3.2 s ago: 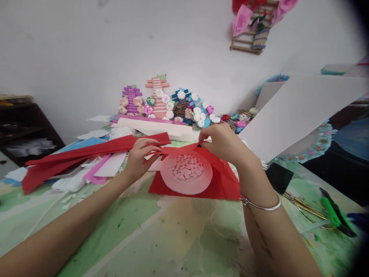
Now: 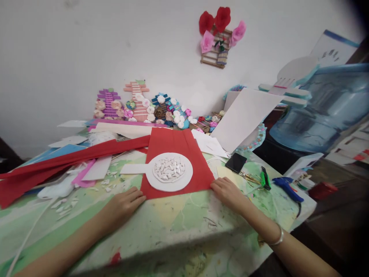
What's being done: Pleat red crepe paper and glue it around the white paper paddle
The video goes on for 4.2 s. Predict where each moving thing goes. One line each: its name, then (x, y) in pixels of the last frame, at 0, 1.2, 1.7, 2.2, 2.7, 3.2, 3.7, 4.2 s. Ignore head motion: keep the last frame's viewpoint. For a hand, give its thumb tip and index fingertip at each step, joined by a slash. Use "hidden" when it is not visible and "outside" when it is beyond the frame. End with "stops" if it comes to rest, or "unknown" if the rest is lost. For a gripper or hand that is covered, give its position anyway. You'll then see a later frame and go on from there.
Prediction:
blue hot glue gun: (287, 186) hidden hidden hidden (190, 142) (188, 154) (185, 158) (184, 158)
left hand: (138, 199)/(145, 200) (144, 173)/(147, 166) stops

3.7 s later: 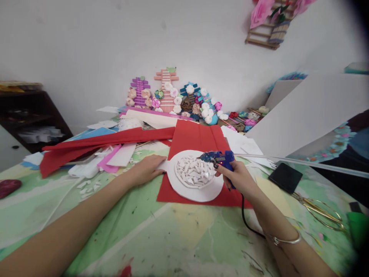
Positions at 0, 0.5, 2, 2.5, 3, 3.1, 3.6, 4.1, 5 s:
blue hot glue gun: (219, 159) (218, 160) (233, 158) (221, 157) (211, 158) (209, 158) (200, 165) (204, 171) (227, 170)
right hand: (215, 165)/(218, 174) (213, 165)/(221, 178) (227, 162)/(232, 171) (217, 162)/(218, 170) (209, 163)/(212, 169) (208, 163)/(211, 169) (200, 171)/(204, 176) (204, 178)/(204, 180) (226, 178)/(222, 179)

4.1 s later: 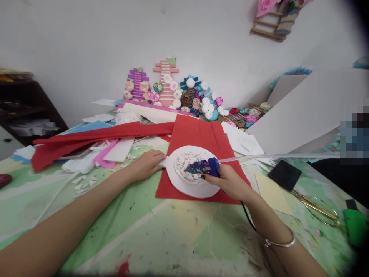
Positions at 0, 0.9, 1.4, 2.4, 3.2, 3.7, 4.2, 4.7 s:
blue hot glue gun: (205, 168) (228, 167) (237, 161) (224, 148) (194, 145) (191, 149) (202, 150) (203, 136)
right hand: (205, 175)/(204, 177) (226, 175)/(223, 176) (233, 168)/(239, 174) (220, 153)/(228, 160) (194, 151)/(201, 155) (191, 157)/(199, 160) (202, 159)/(204, 163) (201, 142)/(204, 148)

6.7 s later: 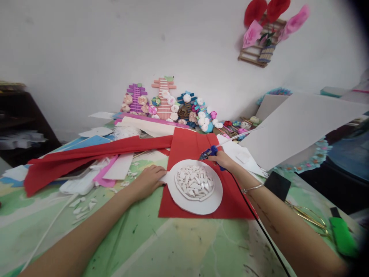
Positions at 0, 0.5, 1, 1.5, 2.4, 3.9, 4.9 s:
blue hot glue gun: (210, 153) (217, 156) (225, 161) (229, 160) (193, 167) (213, 177) (211, 184)
right hand: (207, 158)/(213, 163) (214, 161)/(221, 166) (222, 166)/(228, 172) (227, 165)/(230, 172) (193, 174)/(197, 176) (211, 187)/(206, 181) (209, 196)/(204, 191)

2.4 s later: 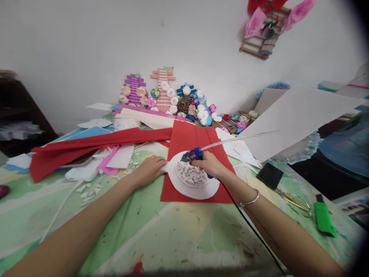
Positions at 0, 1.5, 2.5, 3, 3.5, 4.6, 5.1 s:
blue hot glue gun: (193, 156) (211, 166) (210, 171) (219, 176) (216, 180) (216, 163) (195, 148)
right hand: (193, 163)/(197, 165) (210, 174)/(205, 169) (208, 182)/(203, 178) (217, 185)/(209, 178) (214, 190)/(207, 185) (215, 172)/(210, 168) (194, 154)/(195, 156)

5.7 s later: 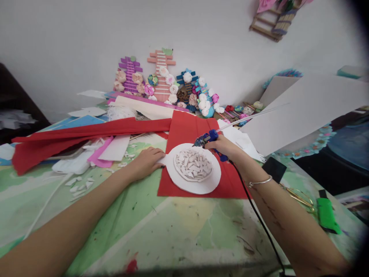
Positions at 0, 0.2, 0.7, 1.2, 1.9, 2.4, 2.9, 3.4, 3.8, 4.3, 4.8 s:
blue hot glue gun: (207, 138) (217, 140) (235, 155) (206, 148) (201, 162) (195, 149) (190, 143) (196, 151) (208, 149) (201, 154) (210, 157)
right hand: (204, 147)/(208, 148) (215, 149)/(219, 149) (233, 167)/(230, 164) (203, 159)/(202, 157) (200, 175)/(197, 171) (193, 160)/(193, 158) (189, 152)/(192, 152) (196, 163)/(198, 162) (205, 162)/(200, 155) (199, 165)/(197, 162) (208, 166)/(203, 160)

